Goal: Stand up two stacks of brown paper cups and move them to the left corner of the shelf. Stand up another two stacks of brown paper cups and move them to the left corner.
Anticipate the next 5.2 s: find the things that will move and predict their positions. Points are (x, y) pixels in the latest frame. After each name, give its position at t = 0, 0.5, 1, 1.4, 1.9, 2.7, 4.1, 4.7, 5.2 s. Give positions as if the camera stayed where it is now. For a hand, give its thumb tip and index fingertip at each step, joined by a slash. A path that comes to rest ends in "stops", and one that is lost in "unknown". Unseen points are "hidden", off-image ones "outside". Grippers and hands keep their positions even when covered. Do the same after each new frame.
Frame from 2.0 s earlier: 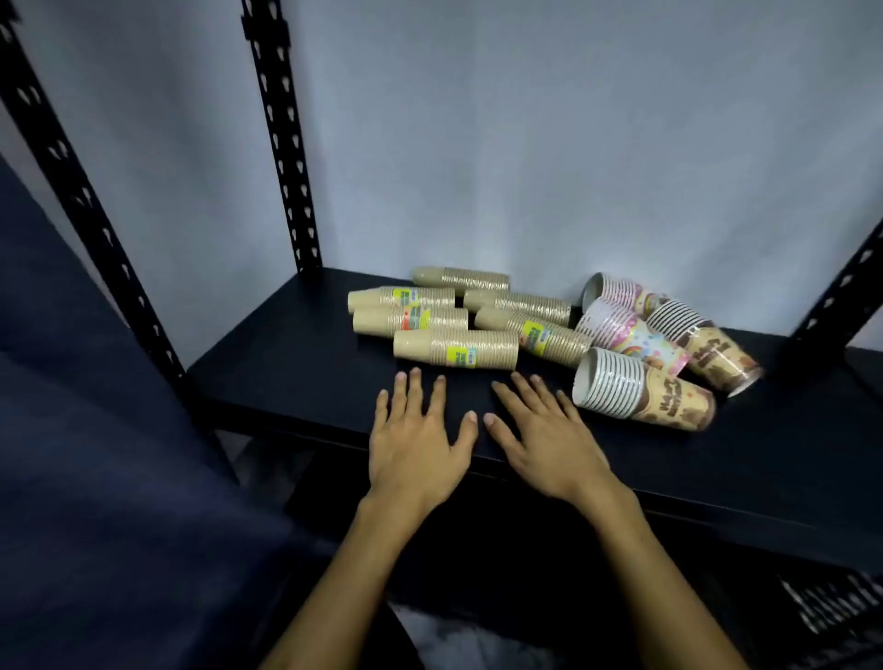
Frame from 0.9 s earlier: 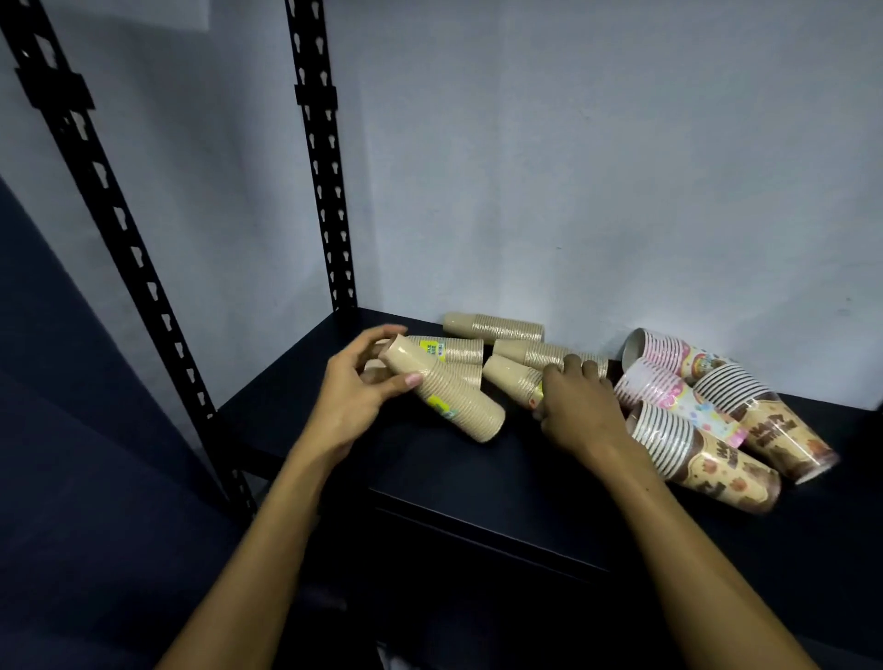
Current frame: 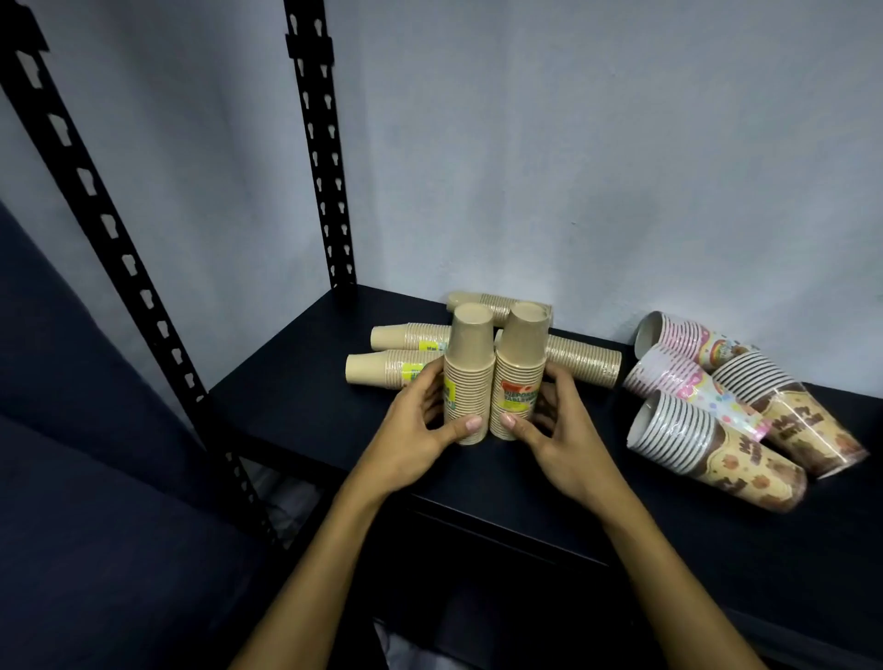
stack of small brown paper cups: (469, 373) (466, 372) (466, 374) (454, 382) (323, 388) (280, 332) stops
stack of small brown paper cups: (519, 370) (517, 375) (517, 379) (506, 385) (377, 381) (325, 325) stops
left hand: (478, 424)/(457, 358) (475, 436)/(462, 371) (479, 425)/(449, 366) (475, 430)/(441, 374) (350, 437)/(319, 383) (307, 367)/(281, 336) (309, 380)/(281, 347) (316, 430)/(263, 399) (425, 367)/(396, 403)
right hand: (504, 421)/(522, 372) (495, 430)/(513, 385) (500, 436)/(514, 390) (487, 443)/(501, 398) (366, 437)/(383, 383) (316, 375)/(331, 338) (329, 377)/(341, 339) (402, 417)/(401, 391) (478, 351)/(481, 341)

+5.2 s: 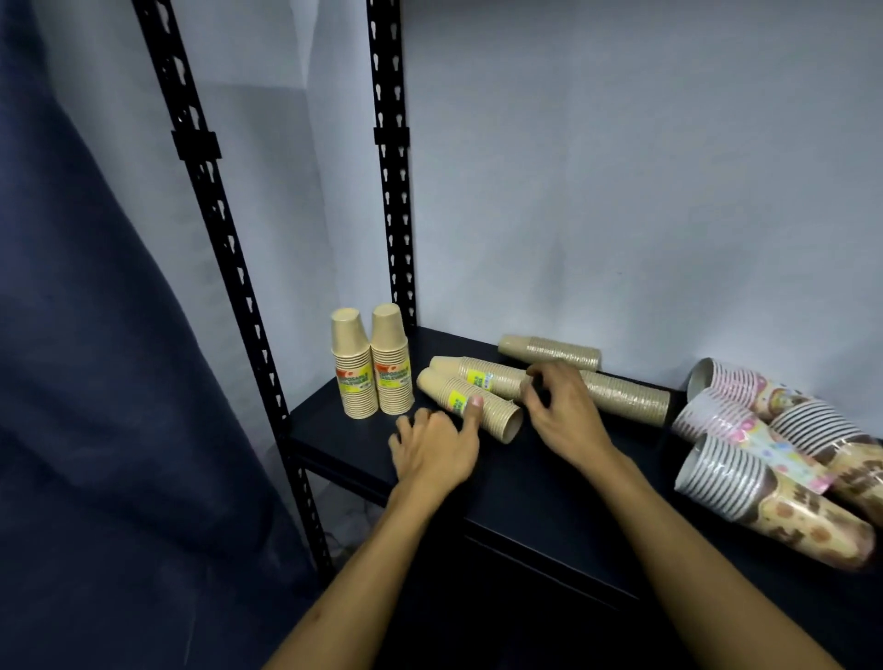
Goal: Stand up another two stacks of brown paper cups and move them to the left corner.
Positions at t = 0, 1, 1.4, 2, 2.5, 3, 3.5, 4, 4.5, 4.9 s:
stack of small brown paper cups: (469, 405) (481, 375) (487, 371) (482, 373) (477, 373) (480, 374) (480, 375) (440, 396) (368, 401) (353, 389)
stack of small brown paper cups: (483, 377) (517, 363) (527, 369) (525, 375) (525, 376) (521, 376) (520, 377) (484, 394) (413, 395) (398, 382)
left hand: (476, 398)/(448, 432) (488, 392)/(471, 368) (483, 412)/(468, 361) (493, 422)/(474, 373) (496, 419)/(471, 376) (496, 422)/(477, 380) (496, 424)/(475, 381) (460, 446)/(427, 396) (390, 449)/(359, 406) (376, 431)/(340, 395)
right hand: (526, 387)/(529, 378) (514, 413)/(532, 367) (522, 428)/(535, 363) (514, 424)/(523, 380) (511, 424)/(522, 382) (509, 424)/(519, 381) (507, 422)/(518, 380) (471, 445)/(487, 399) (404, 444)/(422, 409) (391, 427)/(408, 396)

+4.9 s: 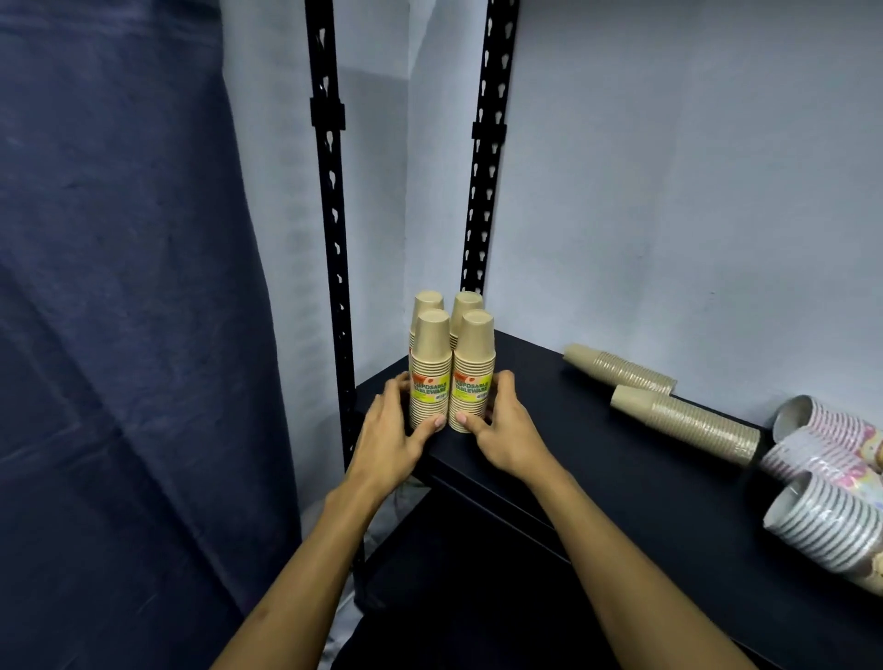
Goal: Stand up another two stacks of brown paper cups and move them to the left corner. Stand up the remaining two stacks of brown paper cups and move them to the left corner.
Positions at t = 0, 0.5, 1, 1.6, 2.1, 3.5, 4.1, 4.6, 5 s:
stack of small brown paper cups: (686, 423) (686, 423) (686, 423) (686, 423) (678, 419) (676, 379) stops
stack of small brown paper cups: (620, 372) (620, 372) (620, 372) (620, 372) (620, 372) (642, 357) (644, 373) (641, 374) (636, 372)
left hand: (446, 416)/(413, 375) (443, 408)/(414, 379) (447, 439)/(393, 407) (599, 479)/(566, 428) (622, 404)/(586, 378) (639, 362)/(627, 317) (655, 401)/(633, 359) (650, 426)/(632, 384) (638, 427)/(628, 379)
right hand: (460, 415)/(479, 387) (455, 408)/(474, 382) (482, 436)/(507, 409) (641, 488)/(645, 459) (679, 456)/(684, 430) (682, 401)/(694, 401) (660, 409)/(695, 387) (667, 419)/(685, 389) (667, 418)/(687, 392)

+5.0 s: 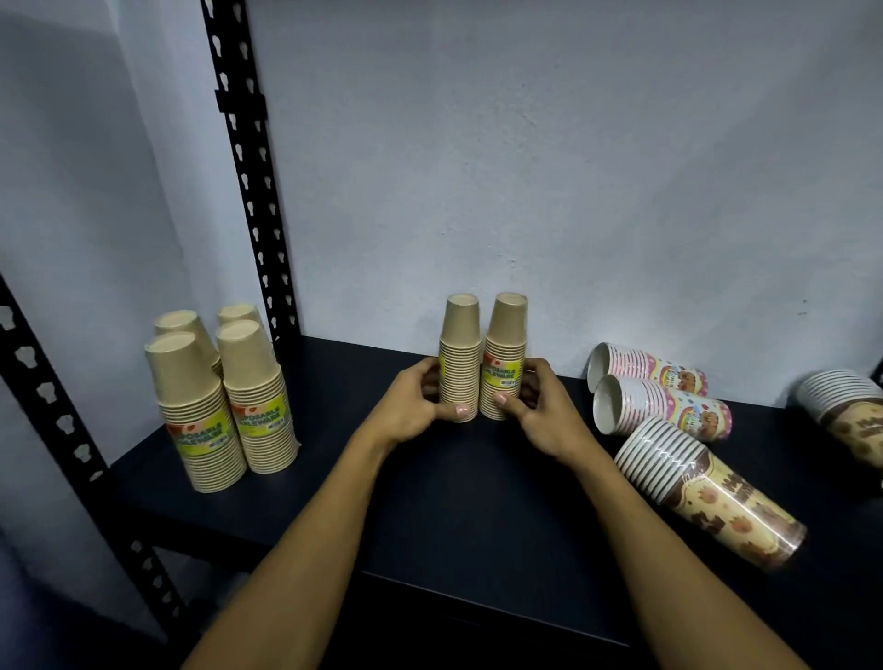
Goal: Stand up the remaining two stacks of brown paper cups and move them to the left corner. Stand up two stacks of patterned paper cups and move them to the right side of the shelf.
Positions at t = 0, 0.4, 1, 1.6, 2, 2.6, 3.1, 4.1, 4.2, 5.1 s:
stack of small brown paper cups: (504, 356) (500, 356) (500, 357) (499, 359) (470, 393) (277, 460) (227, 440) (218, 464) stops
stack of small brown paper cups: (459, 356) (456, 357) (456, 356) (455, 357) (421, 395) (233, 458) (197, 442) (199, 429) (199, 429) hidden
stack of brown patterned birthday cups: (711, 493) (711, 493) (711, 493) (711, 493) (711, 493) (711, 493) (711, 493) (711, 493) (711, 493) (729, 507)
left hand: (469, 415)/(455, 366) (465, 415)/(452, 364) (475, 413)/(452, 359) (478, 414)/(449, 367) (450, 458)/(415, 409) (283, 524)/(223, 466) (242, 504)/(177, 450) (267, 519)/(160, 500) (276, 533)/(173, 511) (696, 572)/(654, 450)
right hand: (494, 398)/(508, 366) (486, 396)/(504, 362) (491, 399)/(501, 363) (487, 405)/(498, 365) (461, 437)/(463, 393) (298, 494)/(306, 439) (273, 476)/(286, 424) (331, 505)/(366, 453) (373, 520)/(399, 464) (791, 663)/(765, 608)

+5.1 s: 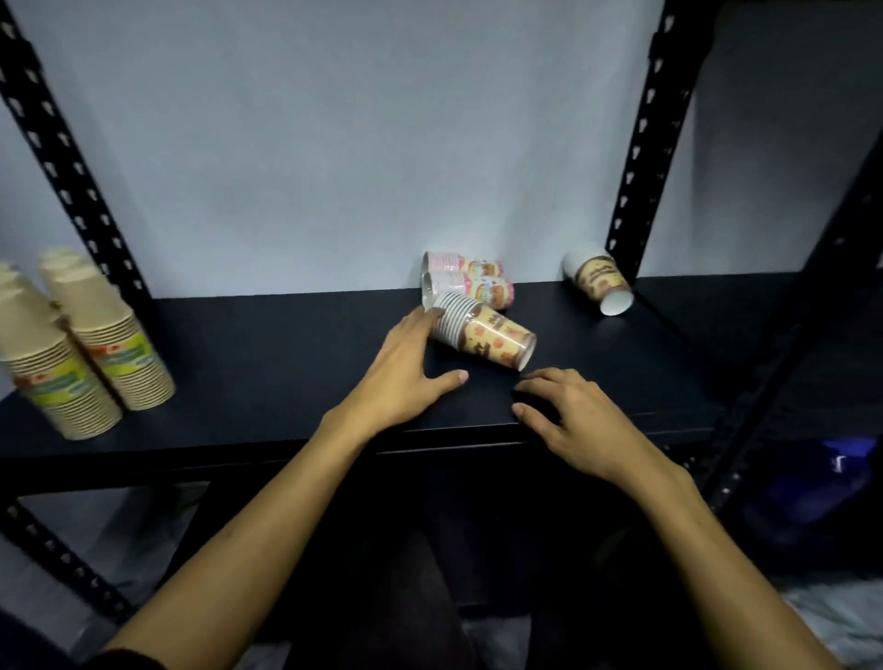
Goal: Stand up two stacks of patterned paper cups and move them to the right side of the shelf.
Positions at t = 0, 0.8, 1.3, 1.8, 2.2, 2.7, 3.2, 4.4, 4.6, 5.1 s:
stack of pink patterned paper cups: (469, 290) (469, 290) (471, 288) (481, 298) (502, 283) (501, 296) (501, 295) (506, 297) (528, 306) (601, 313)
stack of brown patterned birthday cups: (483, 330) (520, 316) (501, 314) (523, 319) (567, 294) (556, 297) (556, 300) (562, 303) (587, 312) (667, 324)
left hand: (466, 375)/(440, 308) (532, 327)/(517, 292) (470, 273)/(465, 271) (489, 298)/(477, 272) (495, 298)/(482, 271) (496, 322)/(488, 281) (501, 321)/(489, 284) (509, 326)/(497, 287) (528, 337)/(516, 296) (603, 347)/(586, 305)
right hand: (516, 406)/(513, 387) (544, 320)/(559, 313) (529, 287)/(535, 312) (547, 290)/(563, 296) (582, 278)/(607, 258) (551, 297)/(574, 256) (537, 332)/(569, 292) (548, 332)/(565, 293) (573, 342)/(588, 301) (645, 354)/(673, 320)

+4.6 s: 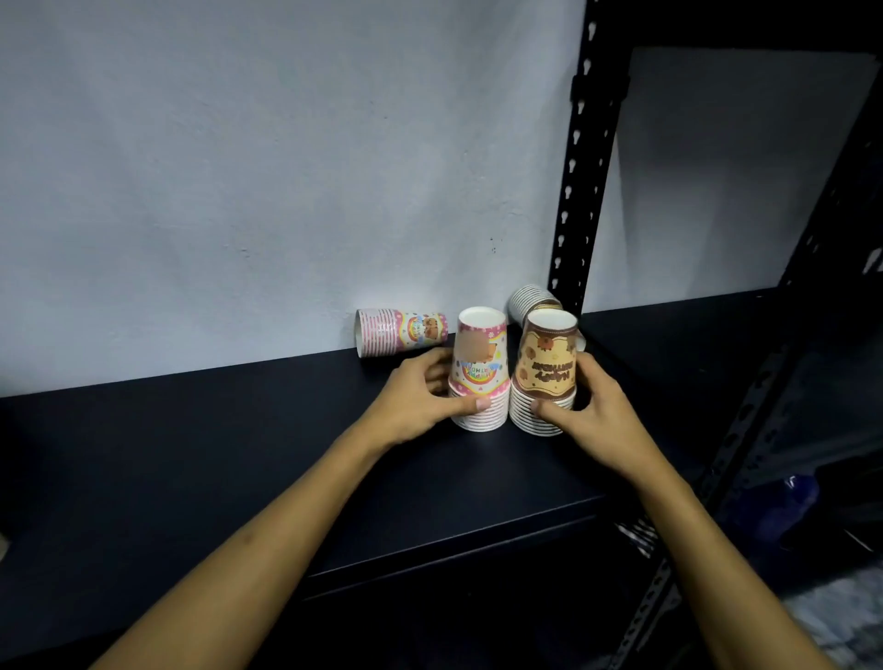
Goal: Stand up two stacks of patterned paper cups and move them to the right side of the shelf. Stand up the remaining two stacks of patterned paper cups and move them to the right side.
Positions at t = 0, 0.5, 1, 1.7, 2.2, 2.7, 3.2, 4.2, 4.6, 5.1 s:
stack of pink patterned paper cups: (480, 369) (561, 370) (563, 365) stops
stack of brown patterned birthday cups: (545, 372) (632, 379) stops
stack of pink patterned paper cups: (402, 332) (402, 332) (402, 332) (402, 332) (424, 357) (377, 335) (377, 333) (342, 338) (321, 338) (319, 337)
stack of brown patterned birthday cups: (544, 316) (544, 316) (544, 316) (544, 316) (544, 316) (544, 316) (539, 313) (425, 339) (417, 339) (374, 332)
left hand: (484, 408)/(465, 356) (568, 412)/(541, 360) (567, 406)/(537, 360) (515, 461)/(497, 419) (440, 380)/(425, 329) (389, 352)/(370, 313) (389, 350)/(371, 312) (352, 363)/(325, 325) (338, 360)/(306, 337) (339, 359)/(307, 337)
right hand: (535, 409)/(545, 359) (614, 416)/(636, 374) (609, 417)/(646, 373) (582, 489)/(596, 459) (439, 418)/(453, 393) (442, 355)/(467, 326) (514, 311)/(544, 290) (416, 347)/(450, 321) (420, 332)/(465, 327) (371, 330)/(370, 276)

